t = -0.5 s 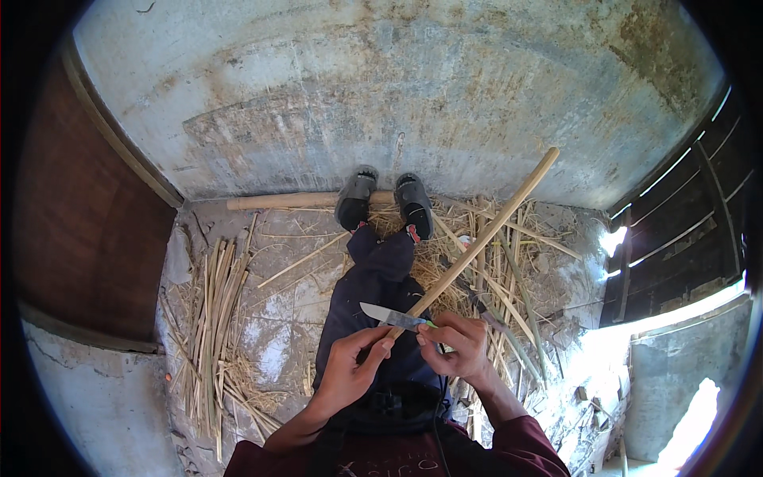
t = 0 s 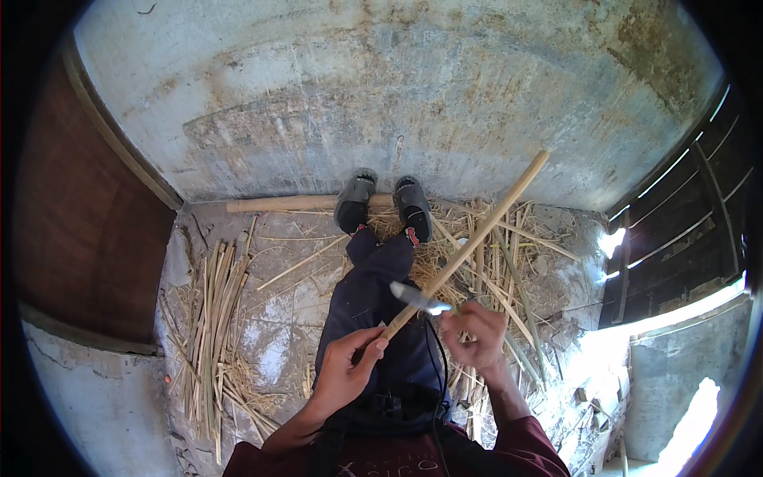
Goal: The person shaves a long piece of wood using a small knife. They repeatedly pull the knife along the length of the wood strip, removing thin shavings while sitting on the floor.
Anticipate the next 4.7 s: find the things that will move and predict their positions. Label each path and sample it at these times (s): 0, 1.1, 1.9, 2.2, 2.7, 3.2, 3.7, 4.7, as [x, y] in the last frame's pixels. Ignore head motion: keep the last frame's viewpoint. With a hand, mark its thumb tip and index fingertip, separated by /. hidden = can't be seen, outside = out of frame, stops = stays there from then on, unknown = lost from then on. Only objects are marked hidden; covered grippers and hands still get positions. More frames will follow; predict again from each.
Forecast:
long bamboo strip: [469, 249] [471, 254] [455, 259] [459, 255] [461, 250] [454, 255] [455, 248] [458, 246]
small green-handled knife: [429, 304] [401, 331] [484, 273] [410, 326] [399, 332] [429, 306] [396, 336] [394, 336]
left hand: [383, 343]/[385, 331] [389, 347]/[384, 339] [376, 356]/[370, 350] [378, 350]/[377, 344] [382, 351]/[376, 343] [376, 353]/[370, 347] [382, 352]/[371, 345] [377, 351]/[376, 344]
right hand: [442, 324]/[444, 322] [416, 346]/[415, 340] [486, 290]/[491, 296] [431, 336]/[431, 334] [413, 345]/[412, 341] [440, 320]/[445, 323] [409, 349]/[410, 344] [412, 347]/[412, 344]

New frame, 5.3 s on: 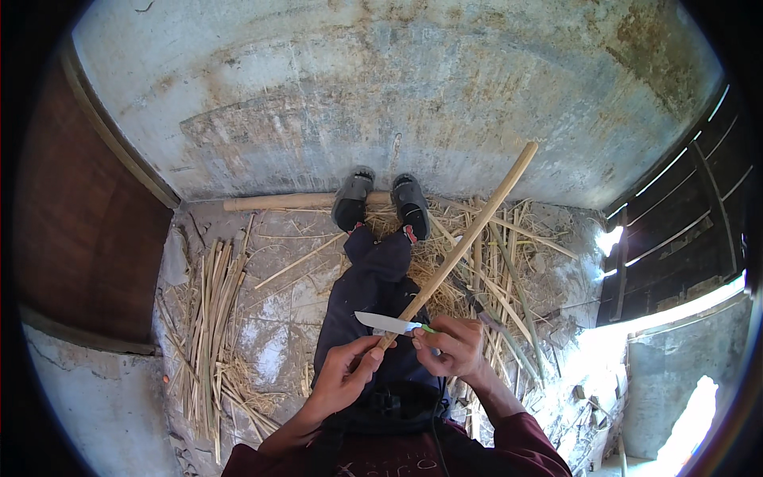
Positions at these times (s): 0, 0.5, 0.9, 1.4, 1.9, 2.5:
long bamboo strip: [464, 244] [454, 246] [435, 251] [450, 253] [447, 257] [424, 261]
small green-handled knife: [403, 327] [427, 308] [459, 284] [415, 305] [436, 281] [486, 244]
left hand: [381, 351]/[392, 347] [373, 353]/[385, 348] [362, 354]/[373, 347] [367, 358]/[379, 352] [366, 364]/[377, 358] [353, 360]/[364, 356]
right hand: [418, 338]/[420, 337] [444, 318]/[446, 318] [468, 294]/[474, 297] [430, 317]/[431, 316] [456, 292]/[459, 293] [495, 256]/[499, 261]

